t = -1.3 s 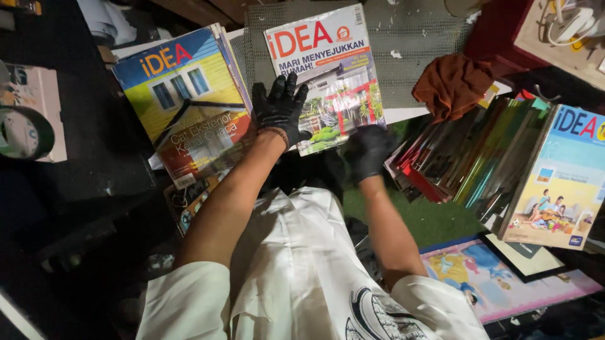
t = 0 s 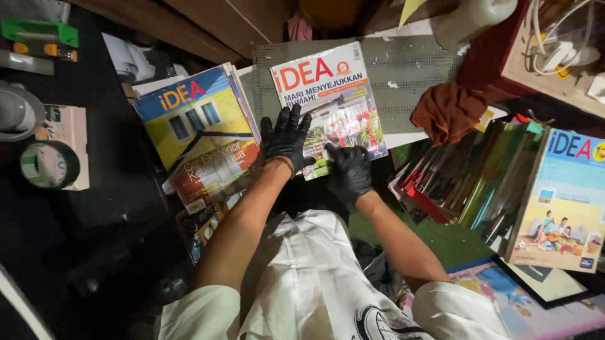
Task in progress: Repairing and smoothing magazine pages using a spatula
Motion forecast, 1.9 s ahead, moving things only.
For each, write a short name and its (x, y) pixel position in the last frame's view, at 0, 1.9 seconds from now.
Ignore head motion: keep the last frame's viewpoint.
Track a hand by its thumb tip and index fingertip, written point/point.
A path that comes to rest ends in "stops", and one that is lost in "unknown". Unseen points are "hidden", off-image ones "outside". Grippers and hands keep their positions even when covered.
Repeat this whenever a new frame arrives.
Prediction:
right hand: (331, 176)/(329, 142) (361, 74)/(360, 74)

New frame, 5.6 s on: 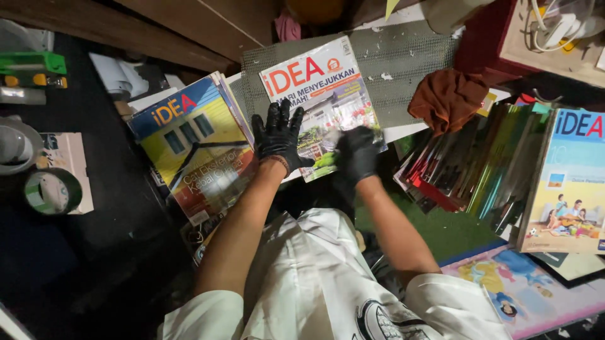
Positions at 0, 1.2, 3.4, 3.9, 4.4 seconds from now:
left hand: (312, 162)/(300, 107) (312, 166)/(305, 109) (307, 162)/(287, 104) stops
right hand: (336, 140)/(350, 134) (353, 147)/(357, 144) (332, 104)/(334, 97) (303, 90)/(304, 87) (323, 45)/(329, 67)

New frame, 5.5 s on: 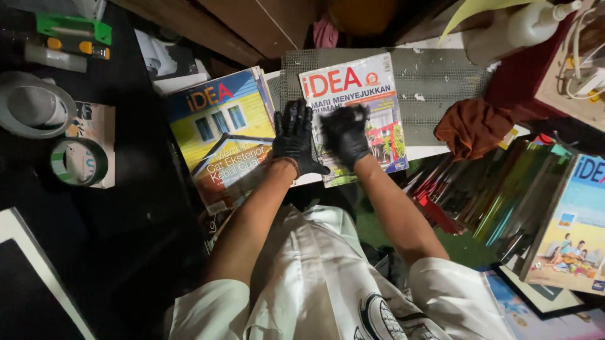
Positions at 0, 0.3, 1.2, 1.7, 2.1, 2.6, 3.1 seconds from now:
small white tissue wad: (358, 115) (351, 128) (359, 151) (345, 146) (359, 148) (377, 150) (394, 152)
left hand: (326, 171)/(310, 108) (323, 169)/(317, 110) (319, 173)/(321, 114) (325, 145)/(321, 113) (331, 152)/(319, 112) (357, 164)/(322, 123) (329, 148)/(333, 124)
right hand: (328, 123)/(326, 114) (318, 143)/(321, 134) (333, 161)/(334, 146) (343, 161)/(343, 149) (339, 171)/(346, 156) (350, 184)/(355, 172) (386, 163)/(406, 154)

